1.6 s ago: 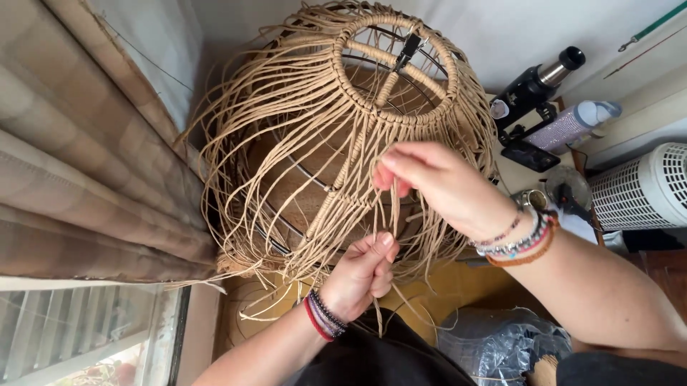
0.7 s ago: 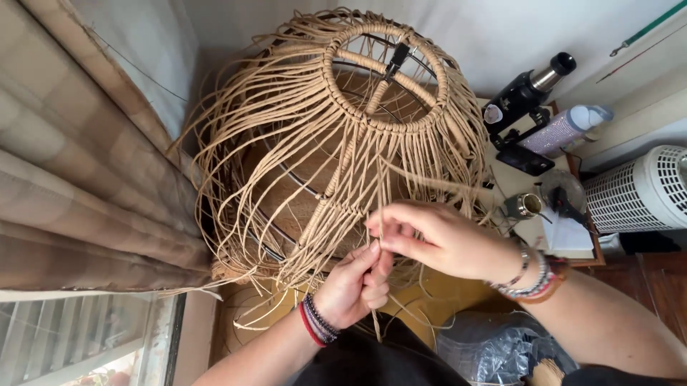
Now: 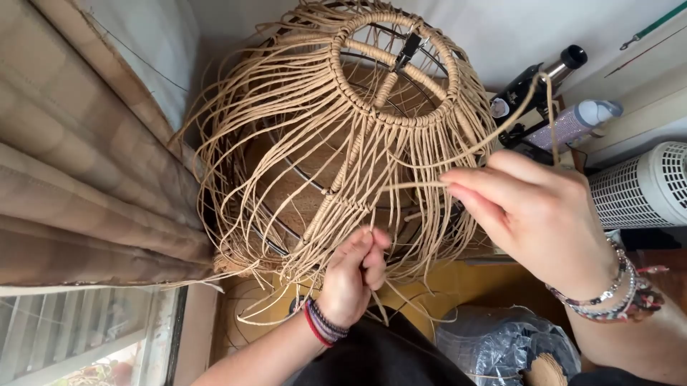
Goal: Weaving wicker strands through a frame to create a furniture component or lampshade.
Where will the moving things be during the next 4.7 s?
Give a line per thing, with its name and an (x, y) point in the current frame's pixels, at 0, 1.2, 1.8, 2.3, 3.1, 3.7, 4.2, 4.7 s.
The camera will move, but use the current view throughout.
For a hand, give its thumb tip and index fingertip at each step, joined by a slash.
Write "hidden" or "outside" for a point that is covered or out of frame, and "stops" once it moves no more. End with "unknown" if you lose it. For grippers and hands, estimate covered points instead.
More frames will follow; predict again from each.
tan wicker strand: (413, 186) (353, 204) (395, 252) (381, 233) (400, 221) (411, 196) (378, 252) (368, 256)
left hand: (368, 236)/(384, 242) (370, 237)/(384, 211) (391, 266)/(394, 286) (377, 270)/(396, 269) (367, 249)/(388, 265) (357, 242)/(370, 262) (358, 249)/(377, 254) (368, 248)/(368, 257)
right hand: (450, 198)/(445, 181) (400, 212)/(393, 209) (398, 275)/(396, 270) (391, 275)/(398, 285) (404, 242)/(413, 256) (441, 209)/(448, 227) (385, 286)/(384, 289) (377, 279)/(375, 277)

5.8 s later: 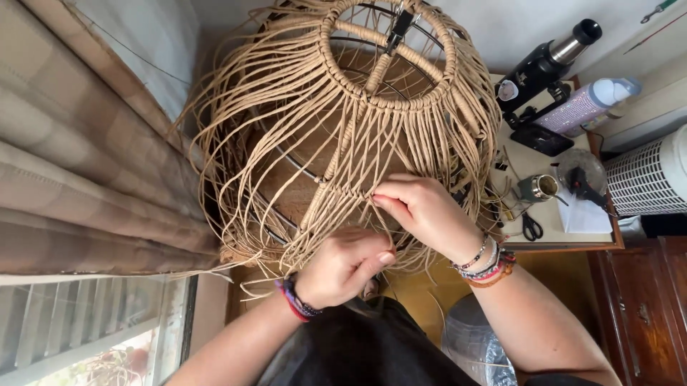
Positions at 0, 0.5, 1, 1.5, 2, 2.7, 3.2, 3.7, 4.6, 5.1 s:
tan wicker strand: (379, 217) (367, 211) (369, 213) (386, 237) (389, 270) (399, 264) (398, 232) (402, 287) (430, 176) (399, 289)
left hand: (390, 253)/(383, 265) (363, 231)/(349, 230) (401, 230)/(403, 242) (377, 267)/(389, 251) (383, 234)/(402, 256) (398, 249)/(411, 275) (401, 252)/(398, 277) (397, 249)/(413, 269) (406, 258)/(394, 275) (396, 244)/(414, 272)
right hand: (377, 204)/(372, 206) (370, 205)/(368, 203) (389, 215)/(398, 155) (419, 261)/(420, 262) (475, 292)/(458, 301) (424, 290)/(412, 294) (431, 251)/(418, 251) (425, 304)/(432, 314) (508, 213)/(490, 220) (409, 323)/(426, 336)

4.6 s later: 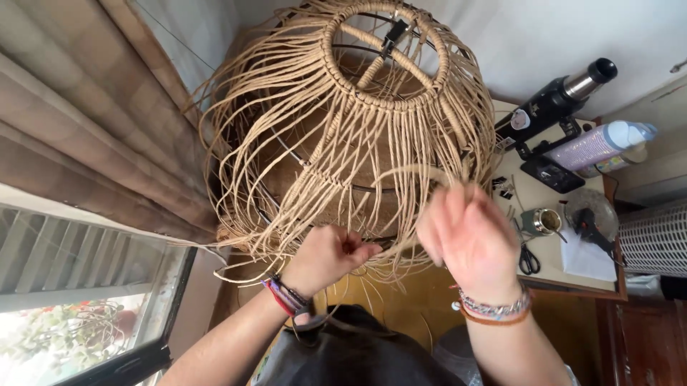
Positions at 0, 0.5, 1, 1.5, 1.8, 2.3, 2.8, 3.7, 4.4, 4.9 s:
tan wicker strand: (403, 172) (360, 274) (383, 217) (367, 220) (385, 240) (383, 218) (363, 209) (359, 263) (349, 237) (340, 258)
left hand: (375, 250)/(362, 264) (361, 229)/(375, 259) (370, 235)/(354, 269) (360, 228)/(356, 257) (371, 244)/(368, 254) (368, 242)/(347, 267) (342, 227)/(352, 238) (350, 236)/(328, 230) (349, 255)/(344, 251) (332, 231)/(340, 241)
right hand: (461, 210)/(442, 213) (364, 309)/(379, 325) (405, 197)/(386, 193) (376, 241)/(364, 230) (413, 219)/(398, 215) (407, 189)/(379, 191) (384, 206)/(375, 205) (380, 283)/(374, 293) (339, 249)/(337, 235) (341, 273)/(339, 258)

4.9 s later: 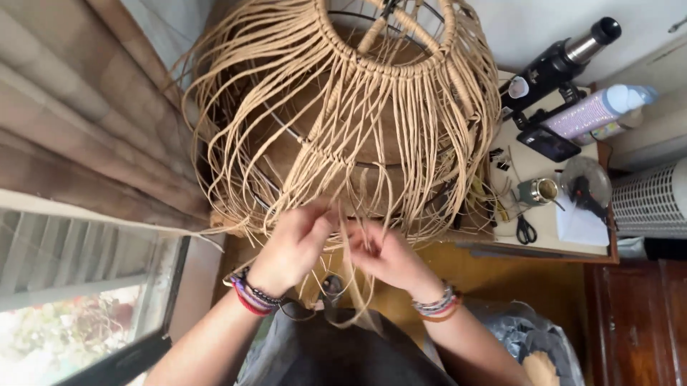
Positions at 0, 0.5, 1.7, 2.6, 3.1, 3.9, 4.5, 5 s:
tan wicker strand: (346, 241) (369, 219) (352, 196) (345, 197) (351, 196) (369, 190) (349, 202) (351, 183)
left hand: (336, 214)/(346, 224) (350, 210)/(364, 218) (357, 212)/(379, 216) (341, 209)/(351, 233) (355, 212)/(373, 214) (372, 209)/(364, 244) (358, 209)/(353, 234) (347, 203)/(343, 218)
right hand: (346, 256)/(343, 241) (387, 239)/(376, 220) (428, 242)/(423, 265) (356, 238)/(347, 214) (393, 292)/(372, 237) (385, 207)/(364, 188) (384, 260)/(383, 260) (387, 98)/(391, 81)

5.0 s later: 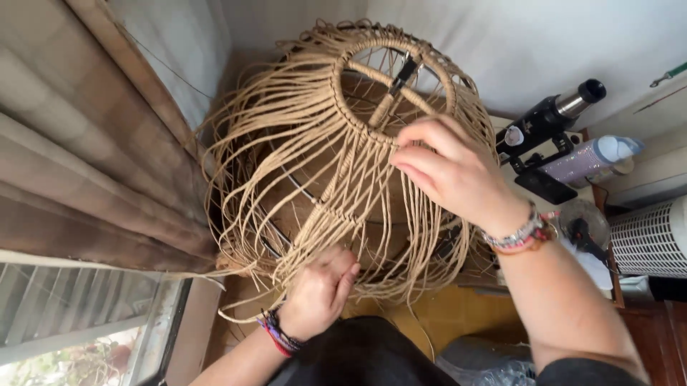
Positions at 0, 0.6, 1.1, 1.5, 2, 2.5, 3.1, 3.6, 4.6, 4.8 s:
left hand: (355, 267)/(350, 280) (351, 261)/(342, 285) (354, 260)/(344, 283) (351, 261)/(343, 285) (351, 261)/(342, 285) (352, 260)/(342, 283) (350, 260)/(343, 284) (351, 260)/(342, 284) (347, 253)/(339, 277) (343, 252)/(336, 278)
right hand: (393, 174)/(397, 161) (392, 161)/(375, 150) (403, 165)/(382, 155) (399, 152)/(385, 147) (387, 148)/(379, 142) (383, 146)/(391, 146) (393, 153)/(398, 153) (372, 156)/(385, 157) (365, 173)/(378, 150) (382, 137)/(394, 148)

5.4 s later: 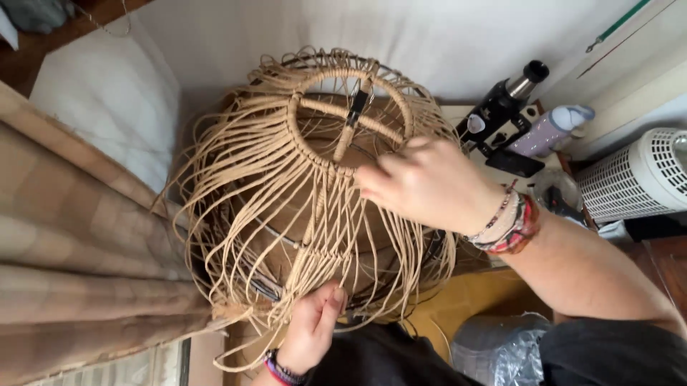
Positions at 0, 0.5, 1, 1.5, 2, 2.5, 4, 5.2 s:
tan wicker strand: hidden (398, 130) (401, 157) (357, 271) (419, 228) (475, 150) (401, 101) (360, 236)
left hand: (338, 291)/(339, 315) (337, 295)/(337, 320) (340, 299)/(345, 325) (357, 303)/(365, 330) (365, 299)/(366, 321) (349, 293)/(362, 306) (361, 269)/(344, 294) (355, 278)/(369, 286)
right hand: (355, 186)/(376, 181) (361, 180)/(346, 151) (418, 103)/(398, 107) (380, 304)/(378, 305) (458, 70)/(462, 95) (394, 211)/(357, 201) (361, 230)/(350, 230) (364, 327)/(370, 330)

